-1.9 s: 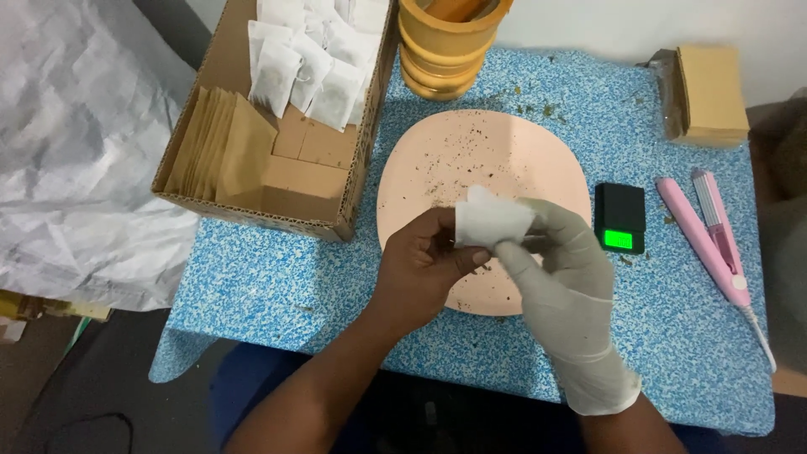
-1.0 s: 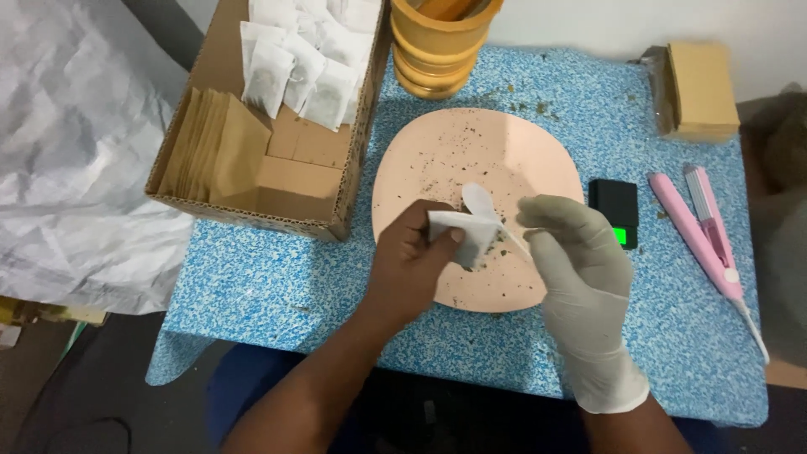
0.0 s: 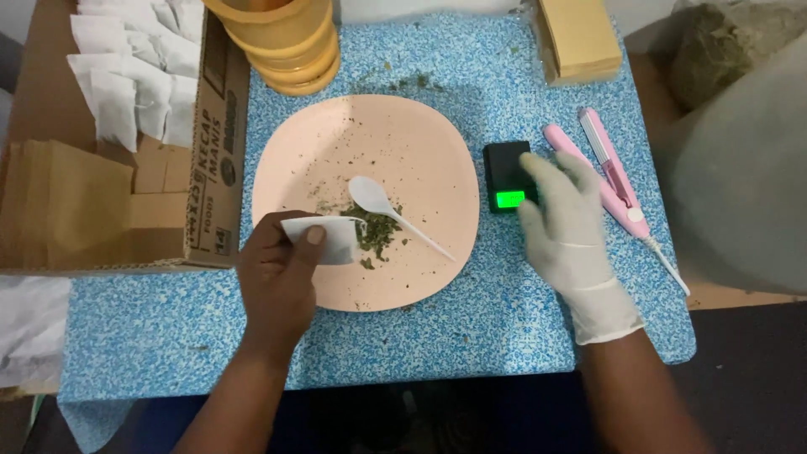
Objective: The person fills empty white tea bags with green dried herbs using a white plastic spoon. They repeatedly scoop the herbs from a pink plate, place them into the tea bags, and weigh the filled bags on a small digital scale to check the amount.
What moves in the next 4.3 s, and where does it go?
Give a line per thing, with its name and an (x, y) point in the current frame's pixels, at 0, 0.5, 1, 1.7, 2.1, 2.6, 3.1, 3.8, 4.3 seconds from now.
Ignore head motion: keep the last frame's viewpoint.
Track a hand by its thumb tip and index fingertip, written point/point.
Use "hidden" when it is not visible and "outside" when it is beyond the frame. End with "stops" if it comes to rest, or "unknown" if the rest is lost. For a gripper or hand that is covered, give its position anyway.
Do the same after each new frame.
white tea bag with herbs: (325, 240) (302, 240) (301, 239) (305, 240) (304, 240) (319, 248) (397, 270) (446, 233) (422, 271)
left hand: (310, 230)/(315, 222) (278, 229)/(289, 220) (278, 231)/(287, 222) (283, 227)/(295, 223) (281, 230)/(289, 222) (301, 239)/(314, 230) (386, 258)/(390, 247) (393, 266)/(391, 232) (420, 284)/(419, 261)
right hand: (528, 200)/(529, 155) (501, 220)/(518, 160) (499, 219)/(516, 163) (564, 198)/(549, 162) (563, 202)/(546, 164) (548, 202)/(539, 172) (425, 282)/(431, 236) (472, 253)/(490, 211) (460, 263)/(474, 213)

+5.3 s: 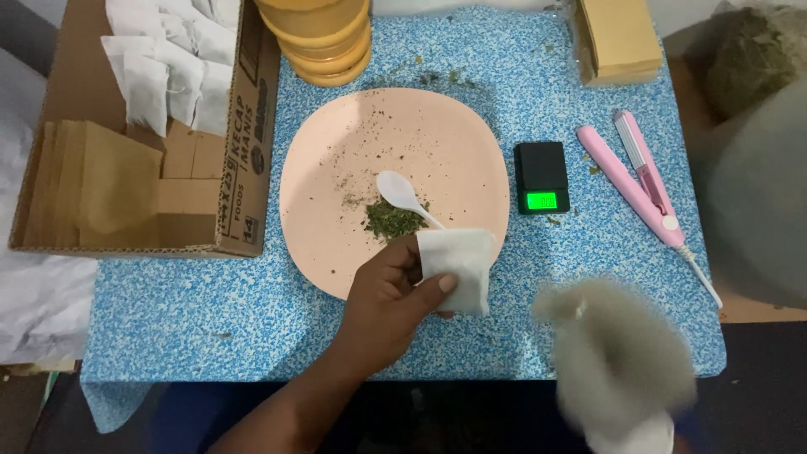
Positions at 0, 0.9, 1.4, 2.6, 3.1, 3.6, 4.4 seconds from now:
white tea bag with herbs: (456, 270) (468, 252) (575, 144) (551, 155) (551, 155) (550, 156) (472, 210)
left hand: (450, 282)/(448, 243) (464, 287)/(452, 237) (363, 243)/(352, 198) (336, 237)/(331, 203) (341, 239)/(338, 207) (340, 238)/(340, 209) (392, 265)/(389, 211)
right hand: (579, 313)/(548, 303) (490, 276)/(503, 231) (593, 160)/(614, 132) (625, 161)/(631, 144) (620, 159)/(625, 144) (575, 160)/(582, 146) (510, 228)/(518, 216)

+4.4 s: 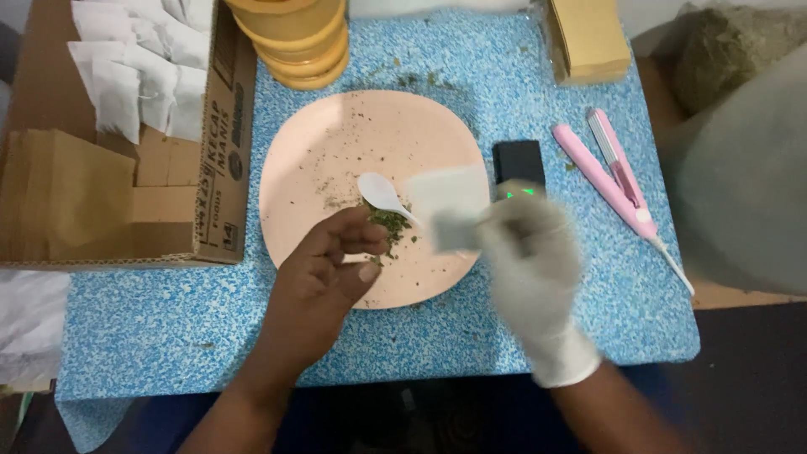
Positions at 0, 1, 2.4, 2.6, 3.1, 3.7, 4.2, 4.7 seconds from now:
white tea bag with herbs: (450, 208) (328, 238) (328, 240) (328, 238) (331, 237) (332, 238) (383, 258) (476, 189)
left hand: (373, 266)/(368, 212) (335, 251)/(332, 218) (337, 252)/(334, 223) (337, 250)/(335, 222) (339, 250)/(335, 221) (339, 251)/(338, 223) (390, 274)/(387, 242) (384, 268)/(372, 216)
right hand: (488, 225)/(495, 213) (572, 204)/(555, 174) (561, 211)/(532, 167) (562, 211)/(536, 164) (566, 197)/(553, 163) (563, 197)/(552, 164) (442, 281)/(437, 234) (494, 216)/(521, 177)

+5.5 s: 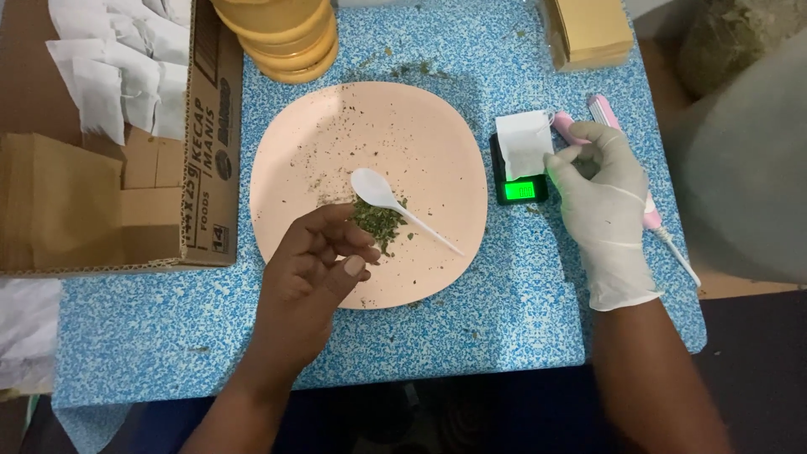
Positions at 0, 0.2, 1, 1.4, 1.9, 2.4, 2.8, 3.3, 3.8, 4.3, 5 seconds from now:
white tea bag with herbs: (525, 144) (526, 144) (526, 144) (526, 144) (525, 144) (530, 137) (410, 184) (276, 199) (302, 225) (310, 230) (328, 231)
white plastic spoon: (400, 208) (400, 208) (400, 208) (400, 208) (400, 208) (400, 208) (400, 208) (400, 208) (414, 187) (410, 193) (398, 203)
left hand: (357, 262)/(351, 212) (345, 254)/(341, 207) (338, 250)/(335, 209) (339, 250)/(336, 210) (340, 253)/(339, 211) (339, 249)/(337, 210) (357, 249)/(354, 201) (266, 220)/(273, 189) (269, 222)/(281, 214) (285, 231)/(293, 233) (306, 233)/(312, 223)
right hand: (558, 156)/(564, 133) (580, 153)/(581, 136) (590, 152)/(596, 135) (590, 154)/(596, 137) (555, 155)/(563, 138) (562, 156)/(573, 128) (455, 215)/(471, 180) (389, 221)/(390, 195) (431, 202)/(431, 196) (446, 206)/(440, 201) (460, 189)/(446, 216)

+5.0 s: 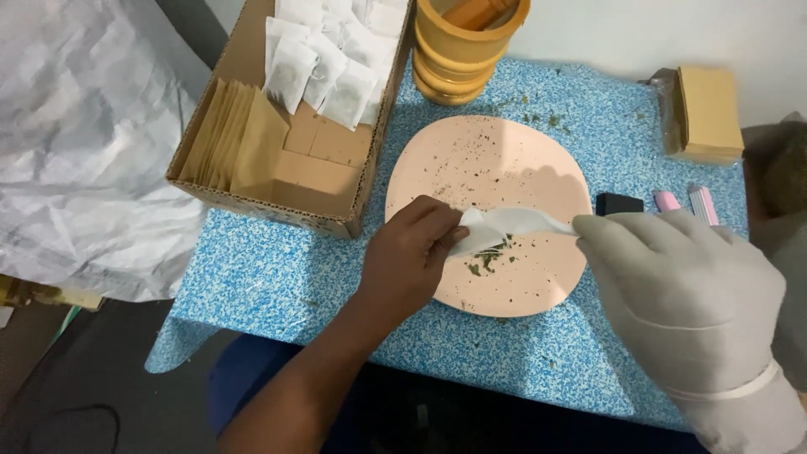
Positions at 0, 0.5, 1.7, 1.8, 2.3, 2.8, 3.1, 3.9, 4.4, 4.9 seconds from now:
white tea bag with herbs: (477, 232) (495, 223) (498, 221) (497, 223) (494, 220) (490, 227) (492, 224) (495, 224) (488, 210) (462, 190)
white plastic spoon: (555, 226) (563, 223) (544, 229) (543, 232) (539, 230) (533, 237) (538, 233) (540, 235) (578, 222) (544, 222)
left hand: (459, 229)/(463, 222) (471, 248)/(465, 204) (467, 234)/(467, 206) (466, 233)/(467, 207) (463, 229)/(461, 202) (461, 230)/(463, 204) (460, 228)/(461, 202) (469, 236)/(467, 204) (457, 223)/(453, 197) (454, 219)/(439, 179)
right hand: (623, 228)/(601, 247) (606, 223)/(599, 235) (570, 240)/(567, 229) (569, 241)/(568, 228) (569, 242)/(561, 224) (558, 246)/(548, 230) (568, 242)/(559, 231) (559, 248)/(554, 233) (602, 240)/(593, 222) (561, 231)/(558, 220)

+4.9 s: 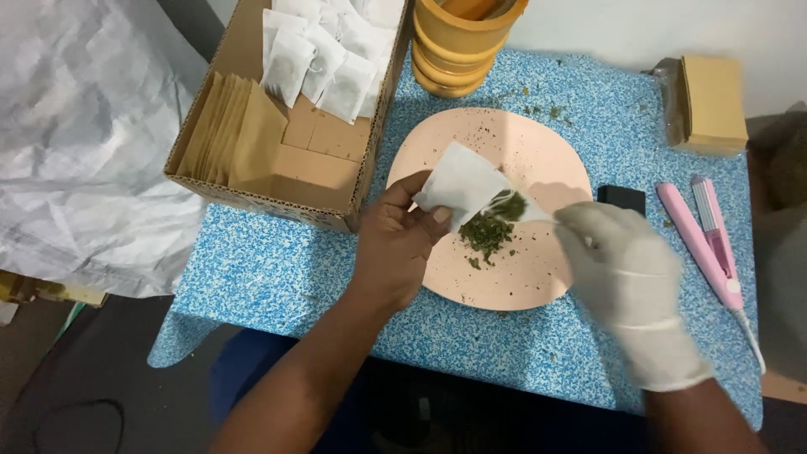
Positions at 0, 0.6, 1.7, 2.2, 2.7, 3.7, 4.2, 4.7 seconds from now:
white tea bag with herbs: (459, 184) (490, 209) (496, 212) (499, 212) (496, 209) (669, 189) (667, 198) (646, 198)
left hand: (451, 214)/(436, 173) (469, 231)/(473, 198) (478, 214)/(483, 205) (492, 229)/(488, 202) (492, 234)/(485, 204) (453, 209)/(455, 179) (455, 208)/(455, 190) (458, 211)/(457, 197)
right hand: (559, 225)/(556, 214) (502, 224)/(500, 209) (519, 224)/(522, 213) (504, 227)/(515, 206) (505, 229)/(525, 202) (664, 219)/(699, 193) (670, 224)/(699, 198) (654, 219)/(680, 195)

